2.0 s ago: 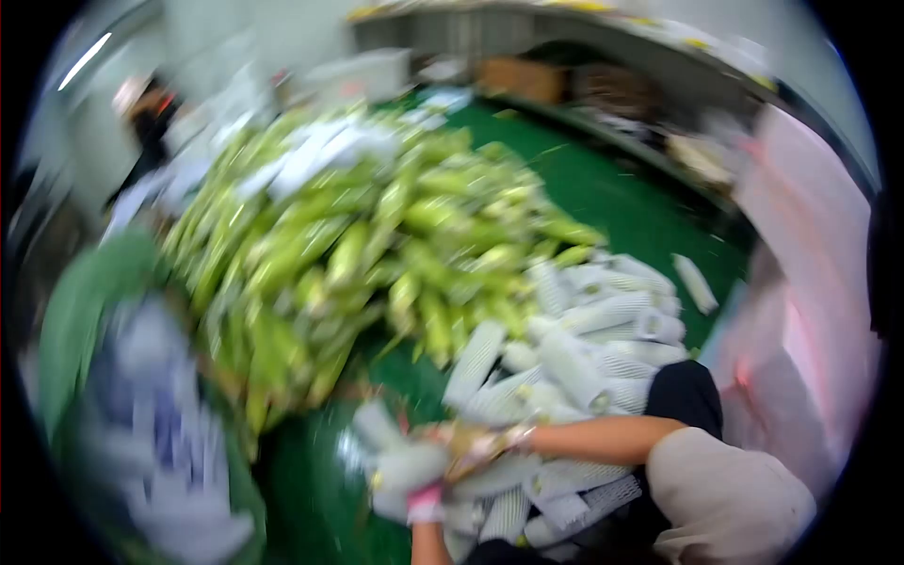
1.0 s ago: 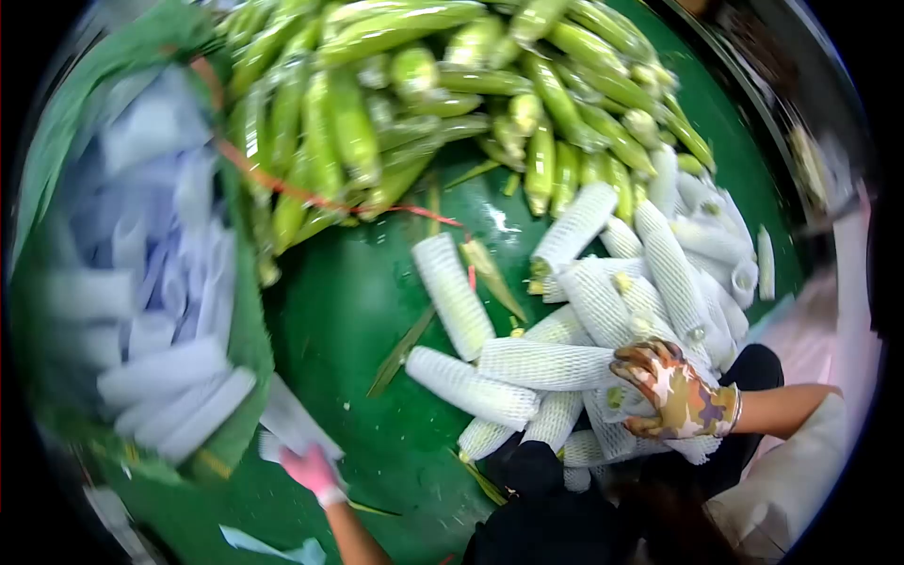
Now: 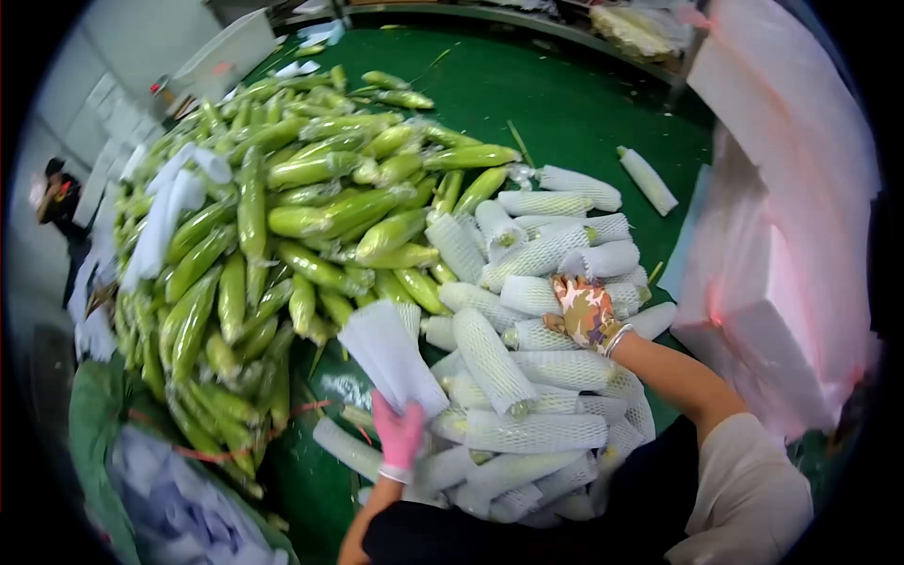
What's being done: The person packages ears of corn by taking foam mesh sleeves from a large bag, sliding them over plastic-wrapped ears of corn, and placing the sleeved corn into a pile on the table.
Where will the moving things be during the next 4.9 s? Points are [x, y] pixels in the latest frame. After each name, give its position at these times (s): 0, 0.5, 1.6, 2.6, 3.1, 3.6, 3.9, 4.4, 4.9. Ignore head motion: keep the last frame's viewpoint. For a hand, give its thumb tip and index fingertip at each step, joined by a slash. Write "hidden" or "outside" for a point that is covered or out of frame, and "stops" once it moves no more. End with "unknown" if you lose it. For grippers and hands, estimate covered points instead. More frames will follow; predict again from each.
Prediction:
green woven bag of foam sleeves: [162, 487] [162, 487] [141, 446] stops
bunch of white foam sleeves: [391, 359] outside [365, 436] hidden hidden hidden hidden hidden hidden
white foam mesh sleeve: hidden hidden hidden [476, 376] [241, 474] [298, 527] [282, 476] [279, 453] [297, 503]
plastic-wrapped ear of corn: hidden hidden hidden hidden hidden hidden hidden [255, 484] [306, 529]
left hand: [412, 402]/[390, 380] outside [130, 435]/[112, 429] [166, 506]/[157, 495] [200, 471]/[213, 444] [262, 495]/[264, 482] [230, 467]/[234, 459] [235, 432]/[245, 433] [271, 495]/[276, 485]
right hand: [548, 318]/[557, 274] [528, 372]/[540, 298] [358, 435]/[378, 412] [395, 358]/[405, 329] [191, 449]/[199, 443] [276, 488]/[282, 491] [253, 444]/[248, 453] [250, 443]/[251, 435] [270, 477]/[276, 483]

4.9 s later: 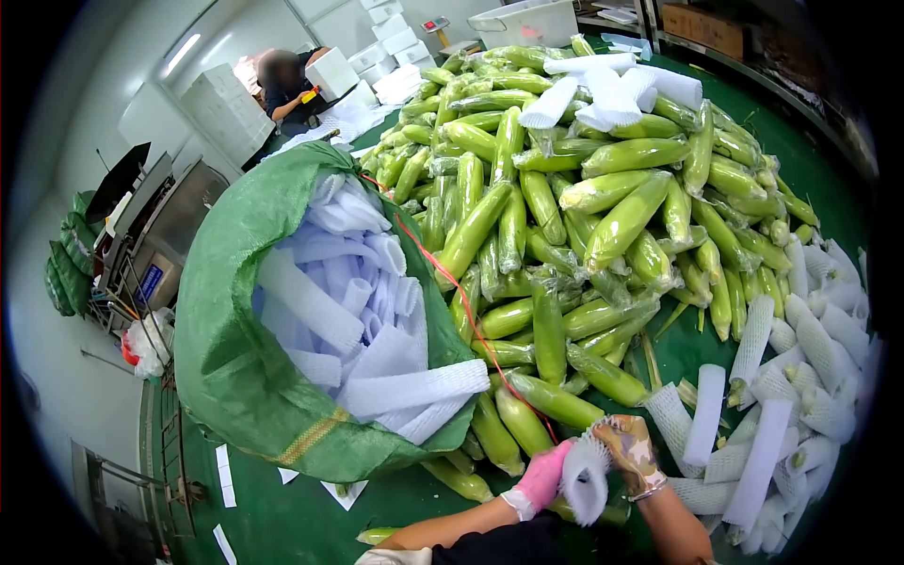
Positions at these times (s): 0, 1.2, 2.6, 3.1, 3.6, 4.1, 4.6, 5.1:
white foam mesh sleeve: [585, 477] [820, 391] hidden hidden hidden hidden hidden hidden
white foam mesh sleeve: [759, 462] [759, 462] [587, 335] [602, 428] [650, 386] [821, 398] [770, 493] [770, 493]
white foam mesh sleeve: [703, 414] [703, 414] [703, 414] [703, 414] [703, 414] [703, 414] [627, 447] [591, 409]
plastic-wrapped ear of corn: [600, 511] [820, 391] hidden hidden hidden hidden hidden hidden
plastic-wrapped ear of corn: [607, 376] [607, 376] [607, 376] [666, 393] [640, 386] [821, 398] [770, 493] [770, 493]
left hand: [581, 457]/[582, 446] [628, 450]/[628, 456] [613, 332]/[609, 324] [613, 384]/[611, 391] [633, 367]/[636, 372] [720, 343]/[720, 340] [640, 400]/[646, 388] [581, 382]/[573, 380]

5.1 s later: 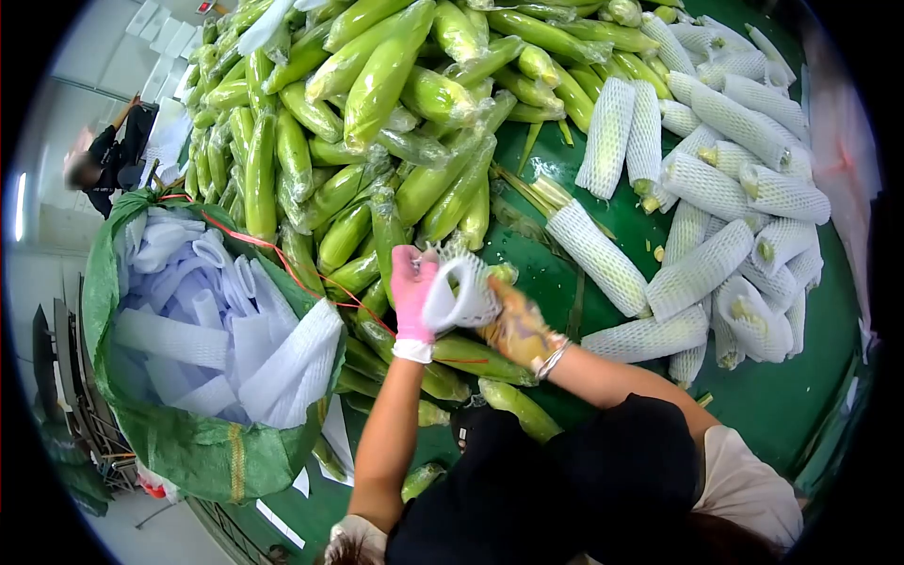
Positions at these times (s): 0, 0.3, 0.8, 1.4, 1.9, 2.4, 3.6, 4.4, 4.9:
white foam mesh sleeve: [459, 292] [462, 333] [521, 246] [667, 190] [685, 118] hidden hidden hidden hidden
white foam mesh sleeve: hidden hidden hidden [298, 362] [319, 336] [374, 427] hidden hidden [532, 267]
plastic-wrapped ear of corn: [492, 278] [484, 288] [521, 245] [668, 188] [685, 118] hidden hidden hidden hidden
plastic-wrapped ear of corn: [520, 410] [520, 410] [520, 410] [520, 410] [495, 392] [530, 330] hidden hidden [552, 282]
left hand: [439, 266]/[430, 267] [459, 321]/[445, 312] [509, 239]/[517, 238] [585, 204]/[581, 199] [315, 325]/[276, 308] [385, 440]/[367, 425] [699, 267]/[695, 264] [666, 251]/[665, 249] [533, 265]/[533, 257]
right hand: [493, 276]/[475, 280] [484, 327]/[467, 331] [531, 220]/[532, 222] [655, 213]/[617, 216] [508, 410]/[488, 388] [495, 316]/[486, 291] [689, 378]/[684, 366] [688, 355]/[677, 347] [556, 242]/[556, 243]

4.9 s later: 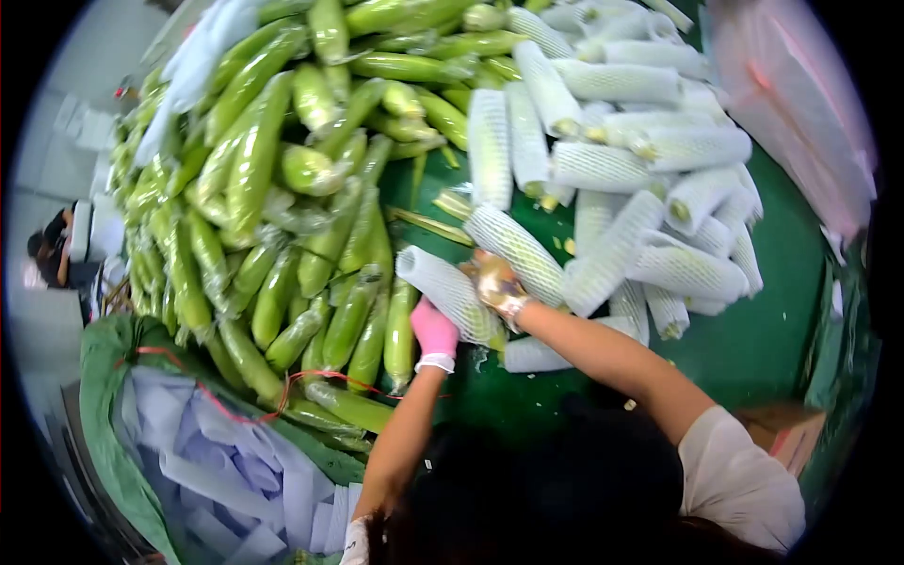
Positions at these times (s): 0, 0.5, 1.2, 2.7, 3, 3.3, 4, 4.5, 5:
white foam mesh sleeve: [449, 294] [525, 307] hidden hidden hidden hidden hidden hidden hidden
white foam mesh sleeve: hidden hidden hidden [465, 401] [398, 317] [411, 290] [434, 323] [422, 321] [410, 325]
plastic-wrapped ear of corn: [463, 307] [512, 317] hidden hidden hidden hidden hidden hidden hidden
plastic-wrapped ear of corn: [401, 332] [401, 332] [401, 332] [439, 343] hidden hidden hidden [422, 320] [441, 325]
left hand: [445, 293]/[444, 285] [466, 312]/[471, 309] [295, 472]/[267, 465] [451, 377]/[463, 367] [430, 366]/[420, 339] [390, 307]/[400, 311] [367, 320]/[385, 334] [375, 309]/[386, 325] [367, 313]/[378, 331]
right hand: [464, 264]/[466, 265] [486, 277]/[485, 284] [482, 299]/[473, 275] [468, 366]/[480, 364] [424, 299]/[431, 308] [435, 254]/[444, 262] [421, 298]/[422, 292] [435, 277]/[430, 283] [405, 290]/[418, 299]

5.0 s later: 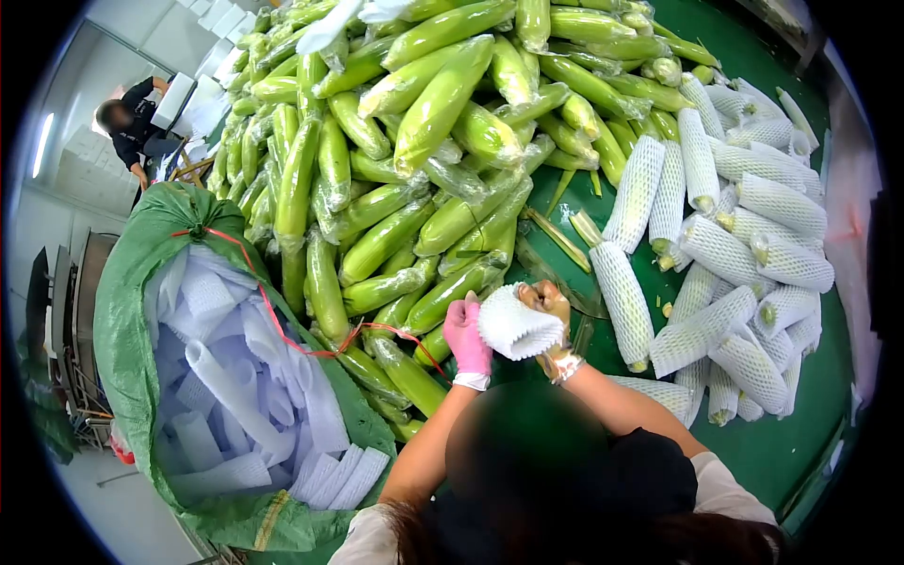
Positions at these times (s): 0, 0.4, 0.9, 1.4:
white foam mesh sleeve: [518, 323] [544, 332] [736, 228] hidden
plastic-wrapped ear of corn: [538, 335] [549, 344] [736, 228] hidden
left hand: [475, 296]/[477, 317] [508, 299]/[503, 307] [302, 359]/[284, 353] [385, 389]/[381, 363]
right hand: [525, 290]/[533, 303] [536, 323]/[541, 288] [640, 309]/[641, 287] [409, 389]/[354, 361]

